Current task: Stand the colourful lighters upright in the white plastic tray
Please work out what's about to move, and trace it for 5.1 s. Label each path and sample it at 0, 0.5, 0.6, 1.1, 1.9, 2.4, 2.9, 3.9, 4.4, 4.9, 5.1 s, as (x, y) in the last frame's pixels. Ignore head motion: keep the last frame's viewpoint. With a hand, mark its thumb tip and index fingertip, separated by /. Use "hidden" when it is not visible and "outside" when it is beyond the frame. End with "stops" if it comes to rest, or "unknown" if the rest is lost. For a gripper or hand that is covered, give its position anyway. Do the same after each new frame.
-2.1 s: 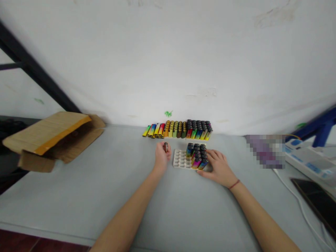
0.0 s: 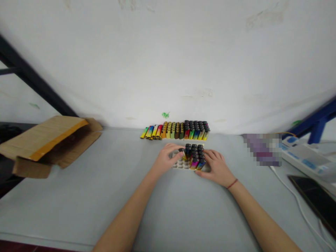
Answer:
green and yellow lighter: (144, 132) (144, 132) (144, 132) (144, 132) (145, 144) (163, 146) (161, 148) (161, 147) (184, 155) (187, 157) (187, 159)
left hand: (184, 153)/(186, 149) (187, 157)/(189, 153) (180, 151)/(182, 146) (144, 141)/(143, 137) (152, 143)/(149, 144) (159, 135)/(168, 148) (159, 140)/(161, 152) (159, 138)/(162, 150) (183, 155)/(185, 152) (186, 160)/(188, 153) (187, 161)/(188, 157)

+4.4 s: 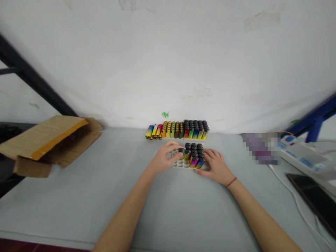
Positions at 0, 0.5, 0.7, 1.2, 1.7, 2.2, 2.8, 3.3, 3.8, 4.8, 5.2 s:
blue and yellow lighter: (149, 131) (149, 131) (149, 131) (149, 131) (149, 132) (162, 139) (165, 152) (162, 142) (163, 148) (162, 147) (170, 146)
left hand: (183, 154)/(185, 151) (186, 159)/(188, 152) (187, 160)/(187, 156) (155, 138)/(156, 133) (149, 136)/(149, 132) (157, 142)/(157, 140) (167, 155)/(166, 153) (169, 141)/(165, 141) (162, 139)/(164, 151) (160, 140)/(164, 150) (174, 144)/(175, 146)

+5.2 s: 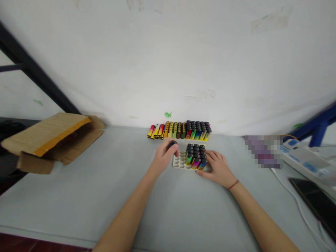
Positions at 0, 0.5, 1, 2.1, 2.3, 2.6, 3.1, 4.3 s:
blue and yellow lighter: (172, 146) (184, 161) (188, 162) stops
red and yellow lighter: (151, 131) (151, 131) (151, 131) (151, 130) (150, 131) (143, 128) (163, 132) (161, 148)
left hand: (176, 144)/(177, 146) (185, 162)/(187, 158) (188, 165)/(189, 154) (151, 130)/(150, 134) (151, 130)/(150, 135) (144, 128)/(144, 132) (170, 133)/(166, 133) (160, 141)/(163, 151)

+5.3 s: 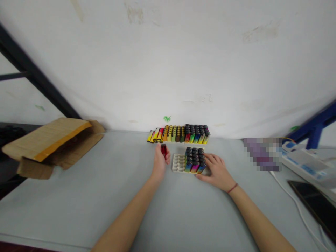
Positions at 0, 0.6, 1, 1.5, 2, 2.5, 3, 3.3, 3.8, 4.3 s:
red and yellow lighter: (164, 150) (177, 150) (181, 154) stops
red and yellow lighter: hidden hidden hidden hidden hidden (151, 135) (149, 139) (142, 137) (153, 143) (162, 145)
left hand: (161, 142)/(167, 151) (177, 149)/(178, 145) (181, 152)/(184, 149) (181, 153)/(184, 147) (150, 139)/(150, 136) (150, 139)/(150, 139) (149, 142)/(149, 140) (143, 137)/(144, 138) (159, 143)/(155, 135) (166, 138)/(166, 141)

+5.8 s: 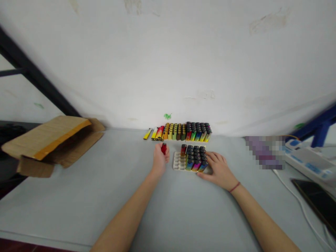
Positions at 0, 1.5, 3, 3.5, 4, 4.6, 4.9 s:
red and yellow lighter: (164, 149) (183, 154) stops
white and yellow lighter: (148, 134) (148, 134) (147, 135) (145, 143) (151, 137) (171, 149) (165, 149)
left hand: (160, 138)/(165, 153) (182, 155)/(181, 149) (149, 142)/(148, 139) (146, 144)/(143, 145) (154, 135)/(156, 139) (172, 140)/(174, 143) (163, 138)/(168, 150)

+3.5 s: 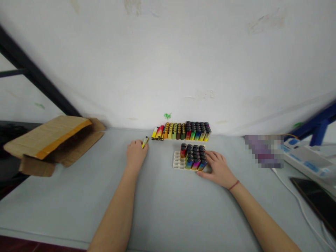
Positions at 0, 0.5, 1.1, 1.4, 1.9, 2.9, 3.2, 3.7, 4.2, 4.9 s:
white and yellow lighter: (145, 142) (151, 136) (171, 148) (165, 148) (161, 147) (167, 148) (177, 149) (180, 154) (182, 156) (184, 157)
left hand: (146, 144)/(143, 144) (154, 134)/(156, 139) (172, 139)/(174, 143) (163, 137)/(167, 149) (160, 141)/(162, 149) (165, 138)/(168, 146) (177, 143)/(178, 144) (180, 150)/(182, 149) (180, 152)/(181, 150) (183, 156)/(187, 155)

